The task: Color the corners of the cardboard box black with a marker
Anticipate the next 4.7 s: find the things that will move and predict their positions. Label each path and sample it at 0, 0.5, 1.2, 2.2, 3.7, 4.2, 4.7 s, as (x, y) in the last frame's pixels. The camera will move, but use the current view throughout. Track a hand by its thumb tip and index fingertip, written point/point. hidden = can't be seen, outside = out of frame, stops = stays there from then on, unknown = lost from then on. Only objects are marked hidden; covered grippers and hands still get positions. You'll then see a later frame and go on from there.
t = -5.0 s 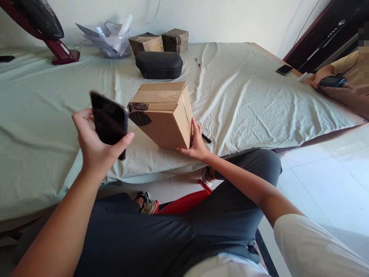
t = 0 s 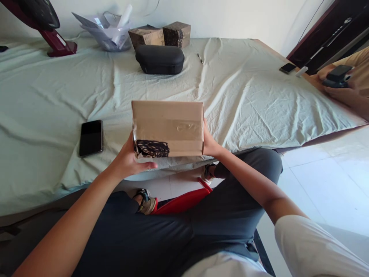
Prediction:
cardboard box with a black-scribbled corner: (168, 129) (165, 134) (151, 129) (148, 129) (158, 127) (135, 118) (156, 130)
black marker pen: (207, 137) (207, 137) (207, 137) (203, 127) (234, 101) (226, 145) hidden
left hand: (155, 161)/(149, 130) (145, 150)/(147, 125) unknown
right hand: (187, 156)/(190, 112) (186, 159)/(189, 114) (186, 148)/(182, 122) (198, 126)/(199, 127) (220, 96)/(212, 93) (200, 144)/(202, 138) unknown

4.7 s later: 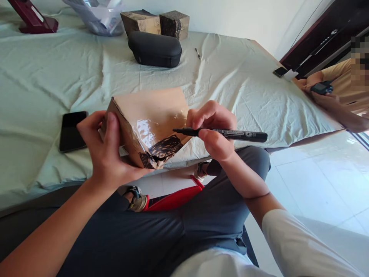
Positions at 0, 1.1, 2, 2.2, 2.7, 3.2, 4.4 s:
cardboard box with a black-scribbled corner: (150, 125) (126, 116) (133, 122) (133, 122) (123, 113) (107, 102) (108, 105)
black marker pen: hidden (195, 173) (183, 175) (189, 181) (220, 131) (200, 130) (198, 123)
left hand: (158, 167)/(107, 114) (151, 148)/(102, 99) (155, 150)/(121, 106) (155, 150)/(122, 106) (147, 149)/(86, 99) (136, 141)/(43, 88) (127, 135)/(48, 85)

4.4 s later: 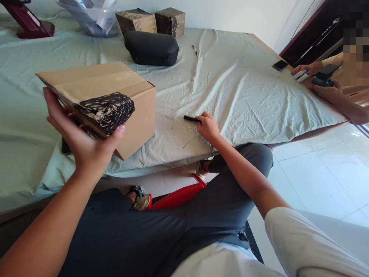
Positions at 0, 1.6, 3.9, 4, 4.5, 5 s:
cardboard box with a black-scribbled corner: (107, 105) (146, 128) (154, 114) stops
black smartphone: (66, 145) (66, 145) (88, 126) (90, 126) (95, 127) (89, 128)
left hand: (127, 135)/(47, 87) (127, 143)/(132, 122) (128, 140)/(67, 89) (129, 140)/(69, 89) (105, 123)/(76, 109) (111, 126)/(73, 118)
right hand: (201, 123)/(194, 119) (180, 159)/(177, 113) (175, 149)/(181, 112) stops

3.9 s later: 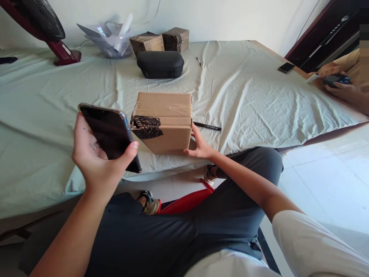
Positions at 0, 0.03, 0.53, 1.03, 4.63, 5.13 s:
cardboard box with a black-scribbled corner: (163, 122) (163, 122) (163, 122) (163, 122) (177, 134) (178, 138)
black smartphone: (111, 136) (112, 136) (114, 137) (107, 137) (92, 145) (92, 145)
left hand: (142, 147)/(96, 108) (143, 147)/(98, 108) (123, 134)/(100, 123) (125, 135)/(95, 129) (152, 157)/(157, 132) (158, 151)/(160, 137)
right hand: (183, 154)/(187, 119) (183, 155)/(187, 119) (183, 154)/(187, 119) (182, 155)/(186, 119) (190, 157)/(188, 118) unknown

